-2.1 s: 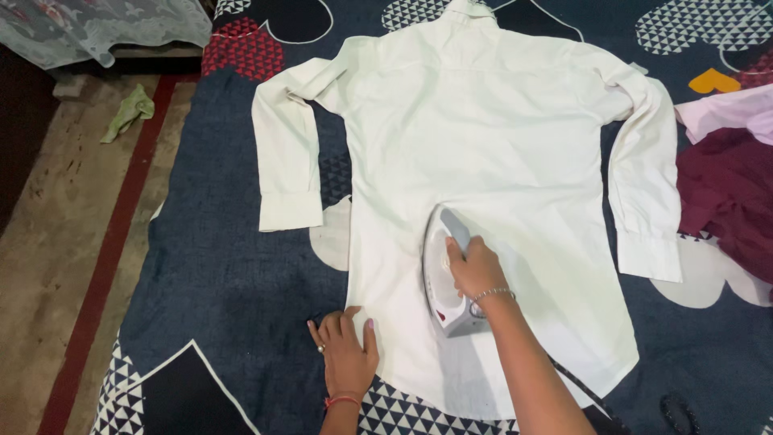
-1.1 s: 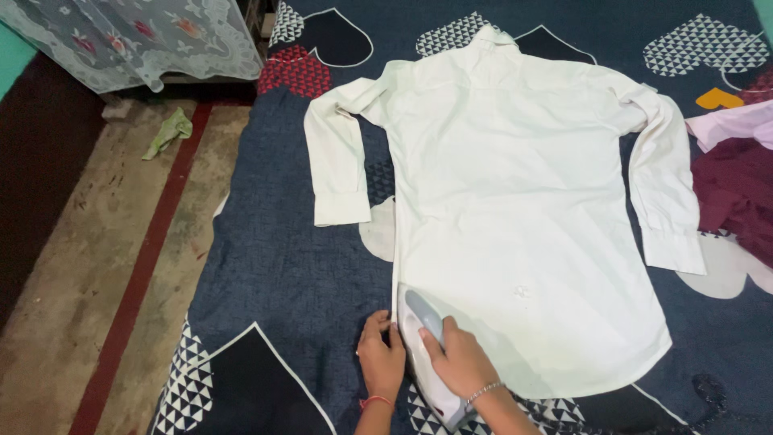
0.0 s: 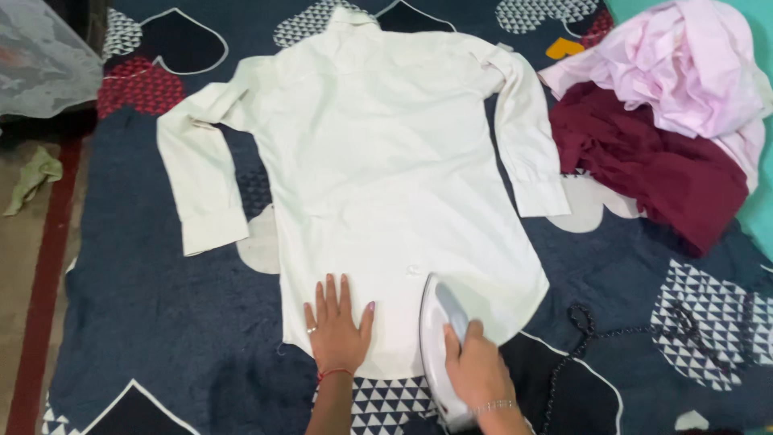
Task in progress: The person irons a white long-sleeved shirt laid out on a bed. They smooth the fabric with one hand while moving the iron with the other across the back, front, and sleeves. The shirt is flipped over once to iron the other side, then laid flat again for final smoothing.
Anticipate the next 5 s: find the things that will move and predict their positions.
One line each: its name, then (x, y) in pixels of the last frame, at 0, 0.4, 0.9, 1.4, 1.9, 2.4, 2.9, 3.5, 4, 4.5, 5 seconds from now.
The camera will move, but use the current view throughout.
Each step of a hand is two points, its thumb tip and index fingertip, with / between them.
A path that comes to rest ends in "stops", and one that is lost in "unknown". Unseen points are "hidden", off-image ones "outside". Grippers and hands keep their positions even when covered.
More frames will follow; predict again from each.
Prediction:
white and grey electric iron: (449, 350) (493, 341) (517, 287) (503, 262) (473, 222) (429, 199) (395, 181) (339, 196) (305, 231) (326, 212) (330, 157)
left hand: (369, 307)/(341, 278) (364, 301)/(325, 278) (434, 259)/(399, 228) (434, 259)/(399, 228) (432, 261)/(395, 231) (404, 245)/(380, 219) (348, 208)/(334, 185) (280, 210)/(261, 200) (266, 203)/(268, 204) (271, 216)/(272, 210) (285, 247)/(287, 240)
right hand: (446, 324)/(467, 331) (495, 313)/(515, 323) (518, 263)/(536, 277) (501, 244)/(517, 251) (468, 206)/(484, 211) (427, 185)/(445, 196) (391, 166)/(409, 180) (332, 180)/(355, 187) (296, 224)/(319, 228) (320, 200)/(340, 208) (324, 135)/(342, 146)

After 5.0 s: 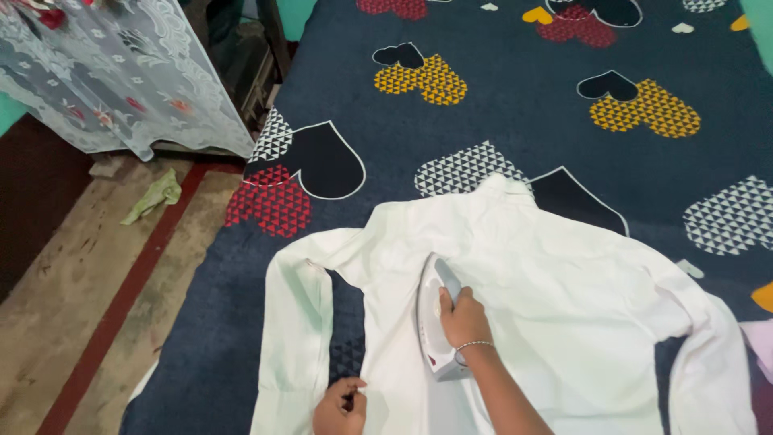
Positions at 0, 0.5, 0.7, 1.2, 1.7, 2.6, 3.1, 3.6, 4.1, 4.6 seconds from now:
white and grey electric iron: (442, 317) (447, 350) (450, 311) (442, 307) (473, 299) (507, 265) (556, 273) (579, 349) (587, 313) (596, 314)
left hand: (358, 397)/(362, 388) (391, 264)/(395, 249) (403, 234)/(396, 210) (390, 200)/(395, 182) (430, 271)/(417, 240) (423, 263)/(407, 232) (425, 260)/(410, 229) (424, 260)/(410, 228) (489, 345)/(480, 308) (503, 373)/(494, 330)
right hand: (443, 290)/(459, 303) (451, 343)/(467, 356) (450, 286)/(466, 302) (446, 293)/(464, 304) (474, 277)/(491, 286) (510, 242)/(526, 254) (563, 246)/(580, 261) (587, 337)/(604, 353) (592, 291)/(608, 309) (606, 292)/(618, 311)

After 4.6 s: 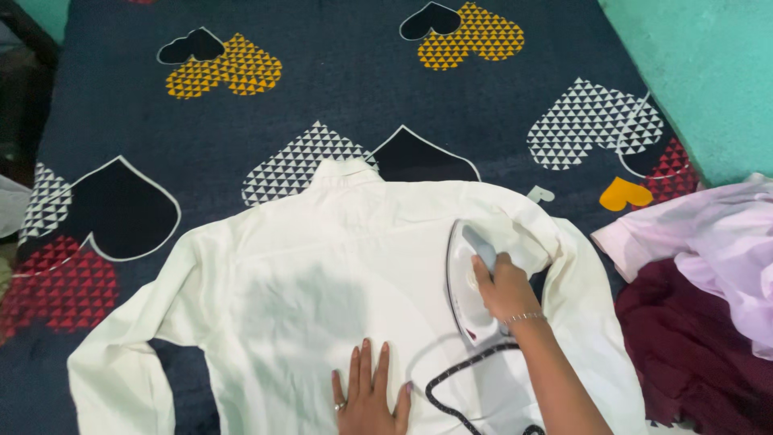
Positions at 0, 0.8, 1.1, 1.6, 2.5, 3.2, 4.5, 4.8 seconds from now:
white and grey electric iron: (476, 285) (396, 314) (352, 383) (315, 434) (234, 393) (339, 374) (527, 380) outside
left hand: (404, 386)/(382, 343) (342, 410)/(309, 384) outside/(256, 427) outside outside outside outside/(333, 426) outside/(336, 424)
right hand: (476, 260)/(497, 273) (388, 293)/(411, 305) (335, 365)/(366, 363) (299, 427)/(330, 415) (212, 377)/(249, 360) (332, 354)/(359, 359) (534, 356)/(558, 369) outside

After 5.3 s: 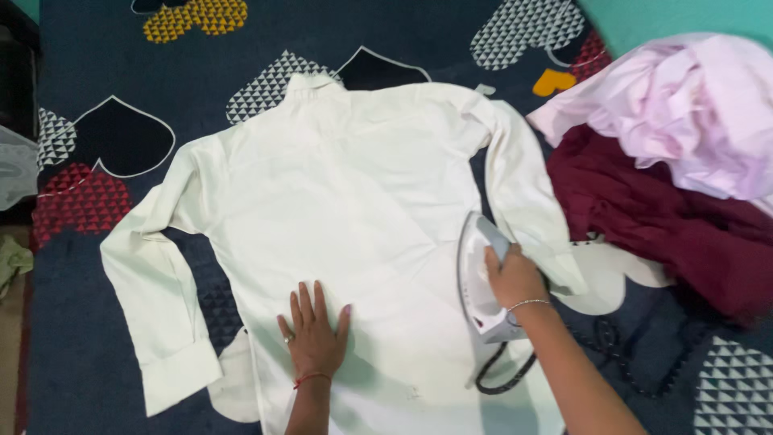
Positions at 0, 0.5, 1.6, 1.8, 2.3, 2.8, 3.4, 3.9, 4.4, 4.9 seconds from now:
white and grey electric iron: (489, 279) (522, 368) (363, 232) (351, 222) (349, 212) (355, 169) (420, 192) (463, 250) (470, 225) (583, 400)
white long-sleeved shirt: (360, 272) (360, 272) (360, 272) (360, 272) (352, 254) (344, 273) stops
left hand: (348, 310)/(315, 284) (437, 354)/(405, 316) (395, 287)/(375, 272) (392, 272)/(371, 265) (375, 259)/(361, 248) (372, 194)/(360, 187) (440, 219)/(423, 210) (489, 304)/(465, 280) (460, 228)/(440, 218) (513, 341)/(506, 346)
right hand: (487, 250)/(515, 248) (497, 324)/(515, 333) (376, 170)/(374, 145) (378, 161)/(373, 134) (371, 117)/(374, 105) (442, 210)/(444, 178) (458, 199)/(450, 177) (463, 198)/(450, 180) (490, 283)/(497, 247) (570, 373)/(587, 326)

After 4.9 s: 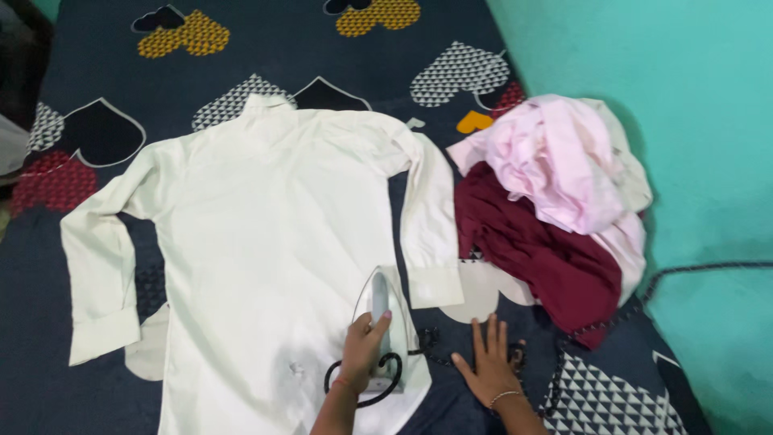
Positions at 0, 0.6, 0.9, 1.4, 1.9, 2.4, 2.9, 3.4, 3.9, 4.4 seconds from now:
white and grey electric iron: (380, 327) (551, 314) (549, 331) (547, 317) (508, 281) stops
white long-sleeved shirt: (280, 266) (280, 266) (280, 266) (280, 266) (280, 266) (269, 281) (261, 283) (256, 288) (255, 286) (140, 260)
left hand: (390, 313)/(390, 322) (521, 360)/(519, 332) (510, 358)/(516, 342) (512, 361)/(513, 327) (400, 306)/(391, 283) (383, 271)/(377, 248) (306, 240)/(298, 227) (267, 244)/(226, 240) (156, 240)/(158, 228) unknown
right hand: (452, 357)/(476, 318) (602, 376)/(604, 359) (595, 388)/(619, 366) (460, 390)/(498, 355) (415, 284)/(435, 254) (409, 268)/(406, 259) (341, 284)/(342, 278) (299, 302)/(283, 284) (273, 248)/(270, 240) (139, 285)/(144, 247)

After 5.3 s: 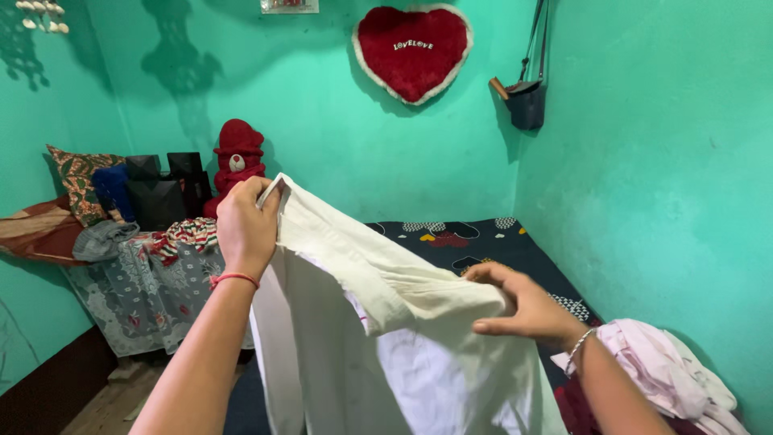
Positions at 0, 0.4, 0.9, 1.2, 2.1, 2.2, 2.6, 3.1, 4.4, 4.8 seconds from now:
white long-sleeved shirt: (399, 344) (419, 339) (417, 355) (433, 346) (413, 344) (412, 346) (415, 352) (418, 361) (421, 351) (418, 346)
left hand: (275, 186)/(272, 187) (302, 198)/(291, 199) (251, 243)/(248, 222) (192, 242)/(202, 226) (334, 300)/(332, 300) (337, 306)/(337, 307) (348, 311)/(346, 310) (388, 319)/(383, 318) (412, 321)/(413, 315) (456, 335)/(456, 323)
right hand: (480, 323)/(470, 282) (540, 253)/(548, 249) (585, 225)/(600, 227) (683, 228)/(677, 230) (487, 296)/(493, 295) (484, 300)/(489, 299) (481, 316)/(485, 321) (442, 326)/(448, 327) (506, 350)/(515, 347) (513, 318)/(517, 318)

